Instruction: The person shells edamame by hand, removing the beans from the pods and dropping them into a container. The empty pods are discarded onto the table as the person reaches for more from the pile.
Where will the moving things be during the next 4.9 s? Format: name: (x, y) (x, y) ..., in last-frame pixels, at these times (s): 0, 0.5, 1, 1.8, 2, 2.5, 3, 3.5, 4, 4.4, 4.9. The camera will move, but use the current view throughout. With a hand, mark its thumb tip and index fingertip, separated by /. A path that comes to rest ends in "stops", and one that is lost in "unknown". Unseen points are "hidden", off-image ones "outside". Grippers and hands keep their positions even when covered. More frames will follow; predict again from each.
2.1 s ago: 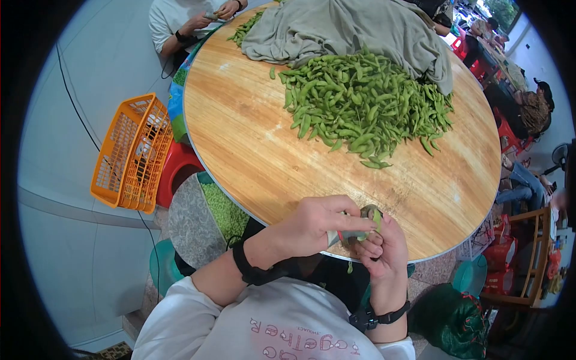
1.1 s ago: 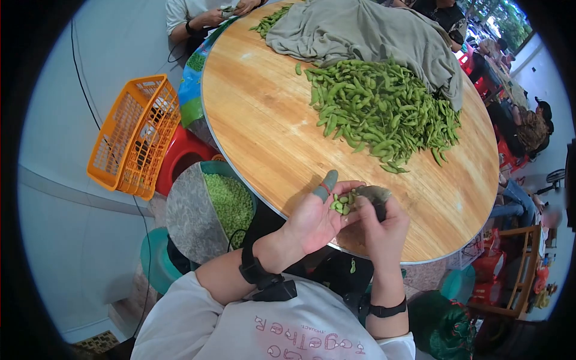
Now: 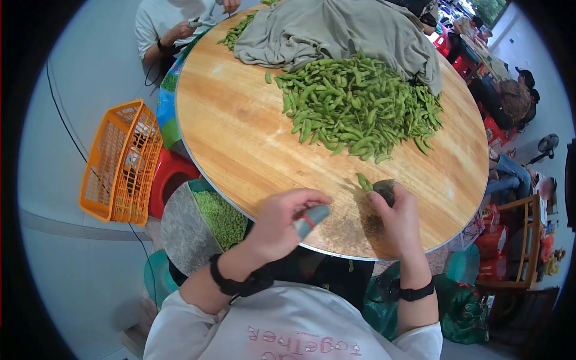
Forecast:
green edamame pod: (364, 183) (368, 196) (362, 208) (355, 212) (348, 191) (340, 194) (355, 200) (352, 231) (342, 227) (326, 248) (326, 248)
green edamame pod: hidden (363, 190) (363, 190) (363, 190) (363, 190) (363, 190) (363, 190) (363, 190) (363, 190) (353, 208) (349, 198)
left hand: (321, 214)/(326, 201) (359, 193)/(366, 186) (368, 197)/(369, 199) (357, 209)/(361, 198) (355, 200)/(356, 187) (347, 208)/(349, 187) (344, 204)/(354, 193) (353, 211)/(357, 211) (337, 218)/(348, 207) (340, 216)/(356, 199) (346, 208)/(346, 202)
right hand: (373, 195)/(380, 193) (369, 206)/(373, 204) (377, 215)/(372, 229) (365, 212)/(364, 218) (362, 203)/(363, 208) (356, 209)/(358, 210) (361, 210)/(356, 212) (355, 225)/(348, 228) (353, 221)/(351, 232) (363, 214)/(370, 211) (366, 217)/(356, 232)

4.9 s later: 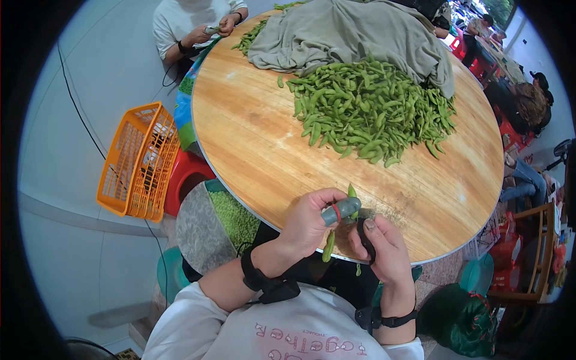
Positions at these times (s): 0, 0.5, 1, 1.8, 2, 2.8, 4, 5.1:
green edamame pod: (352, 200) (351, 215) (358, 204) (352, 202) (349, 203) (351, 207) (348, 248) (348, 248)
left hand: (349, 210)/(350, 204) (351, 219)/(350, 221) (344, 212)/(351, 196) (356, 216)/(362, 206) (351, 214)/(353, 208) (361, 223)/(363, 208) (361, 213)/(369, 208) (360, 213)/(357, 211)
right hand: (369, 219)/(358, 235) (359, 226)/(353, 233) (385, 206)/(382, 207) (369, 219)/(362, 234) (372, 222)/(361, 239) (364, 220)/(359, 226) (386, 199)/(385, 185) (375, 224)/(366, 234)

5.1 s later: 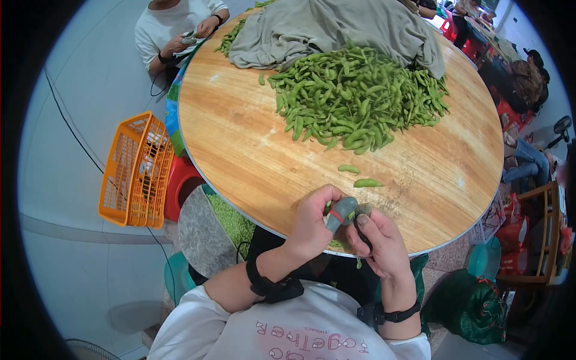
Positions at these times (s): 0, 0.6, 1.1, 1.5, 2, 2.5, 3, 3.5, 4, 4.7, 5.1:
handful of shelled beans: hidden hidden hidden hidden hidden hidden (327, 203) (307, 192) (287, 180) hidden hidden
short edamame pod: (348, 168) (348, 168) (343, 170) (339, 208) (344, 197) (338, 216) (337, 204) (319, 222) (298, 242) stops
plump edamame pod: (367, 184) (367, 184) (367, 184) (367, 184) (367, 184) (367, 184) (367, 184) (367, 184) (363, 183) (349, 211) (344, 214)
left hand: (346, 206)/(344, 204) (326, 202)/(330, 192) (327, 224)/(340, 222) (338, 216)/(344, 204) (341, 205)/(341, 203) (337, 211)/(339, 206) (342, 213)/(345, 182) (338, 229)/(353, 215) (306, 186)/(309, 180) (344, 201)/(351, 200) (333, 205)/(340, 203)
right hand: (362, 217)/(354, 228) (343, 205)/(338, 210) (356, 175)/(361, 172) (361, 208)/(357, 216) (358, 212)/(351, 232) (349, 217)/(345, 232) (356, 205)/(352, 210) (361, 206)/(361, 209) (356, 210)/(359, 196) (365, 209)/(351, 219) (361, 216)/(348, 231)

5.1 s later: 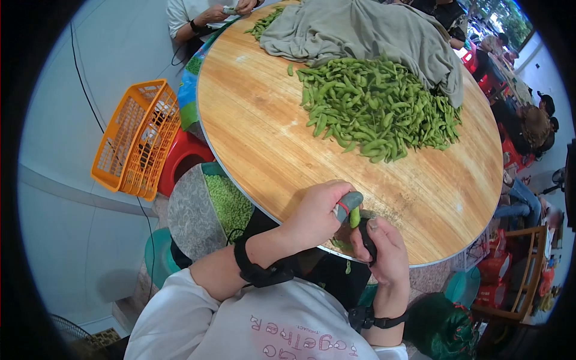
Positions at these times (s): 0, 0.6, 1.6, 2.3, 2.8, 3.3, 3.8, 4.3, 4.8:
handful of shelled beans: hidden hidden hidden (328, 200) (330, 199) (333, 198) (341, 199) (336, 211) (339, 207)
plump edamame pod: (355, 217) (359, 226) (323, 163) (343, 217) (343, 243) stops
small edamame pod: hidden hidden (384, 171) (371, 184) (357, 213) (353, 218) (363, 200) (356, 236) (356, 236)
left hand: (348, 206)/(354, 205) (361, 213)/(359, 214) (319, 165)/(331, 155) (336, 209)/(351, 200) (354, 210)/(361, 200) (356, 207)/(355, 206) (361, 216)/(360, 202) (353, 219)/(361, 213) (359, 216)/(369, 208)
right hand: (374, 220)/(359, 233) (369, 224)/(357, 224) (392, 180)/(399, 173) (378, 188)/(384, 176) (365, 207)/(358, 212) (365, 216)/(357, 228) (374, 209)/(365, 215) (393, 167)/(402, 166) (383, 178)/(395, 180)

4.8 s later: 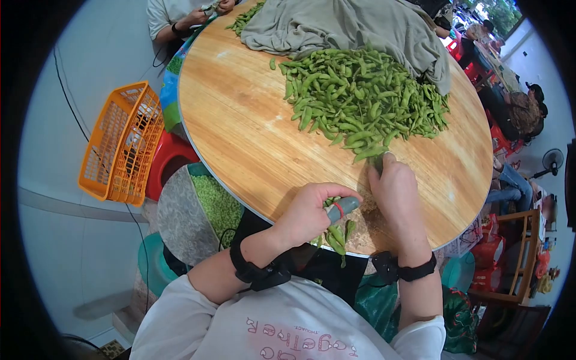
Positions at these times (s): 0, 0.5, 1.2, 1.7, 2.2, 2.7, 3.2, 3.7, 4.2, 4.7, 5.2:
handful of shelled beans: (329, 202) (343, 199) (340, 201) (339, 202) (341, 206) (328, 206) hidden hidden hidden hidden hidden
green edamame pod: (373, 160) (363, 206) (353, 211) (362, 199) (368, 200) (357, 217) (349, 215) (338, 203) (313, 220) hidden hidden
curved edamame pod: (361, 157) (361, 157) (361, 157) (361, 157) (361, 157) (361, 157) (361, 157) (361, 157) (345, 167) (338, 219) (341, 214)
left hand: (350, 210)/(360, 201) (354, 216)/(368, 201) (353, 218)/(354, 217) (358, 216)/(363, 201) (358, 219)/(368, 202) (353, 213)/(364, 195) (341, 217)/(355, 208) (226, 151)/(237, 143) (184, 174)/(182, 166) (332, 212)/(343, 208) (338, 203)/(338, 196)
right hand: (373, 169)/(385, 171) (373, 212)/(369, 217) (365, 222)/(359, 235) (370, 215)/(367, 229) (368, 209)/(371, 207) (376, 204)/(371, 213) (347, 220)/(350, 224) (355, 203)/(359, 208) (356, 173)/(363, 169) (347, 211)/(338, 215) (356, 220)/(349, 238)

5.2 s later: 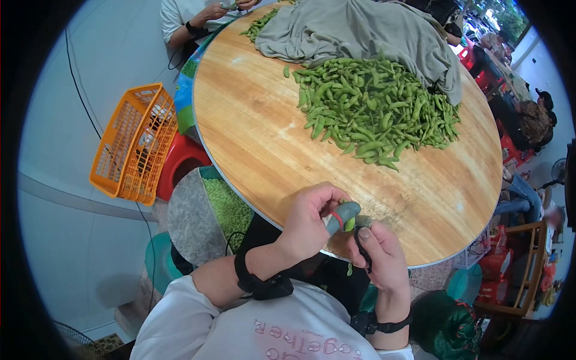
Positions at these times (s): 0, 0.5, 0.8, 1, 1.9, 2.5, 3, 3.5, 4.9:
curved edamame pod: (349, 223) (351, 212) (346, 193) (335, 186) (323, 255) (323, 255) (323, 255) hidden hidden
green edamame pod: hidden hidden hidden (403, 157) (356, 208) (355, 219) (355, 204) (364, 209) hidden
left hand: (347, 212)/(348, 205) (357, 225)/(360, 218) (346, 201)/(356, 195) (326, 194)/(347, 182) (357, 210)/(355, 211) (357, 230)/(353, 227) (359, 222)/(354, 215) (357, 224)/(372, 202) (335, 208)/(350, 197)
right hand: (364, 229)/(357, 246) (358, 227)/(352, 234) (367, 201)/(361, 206) (398, 165)/(399, 164) (369, 225)/(354, 238) (366, 230)/(355, 235) (358, 225)/(353, 234) (372, 221)/(368, 233) (389, 172)/(397, 166)

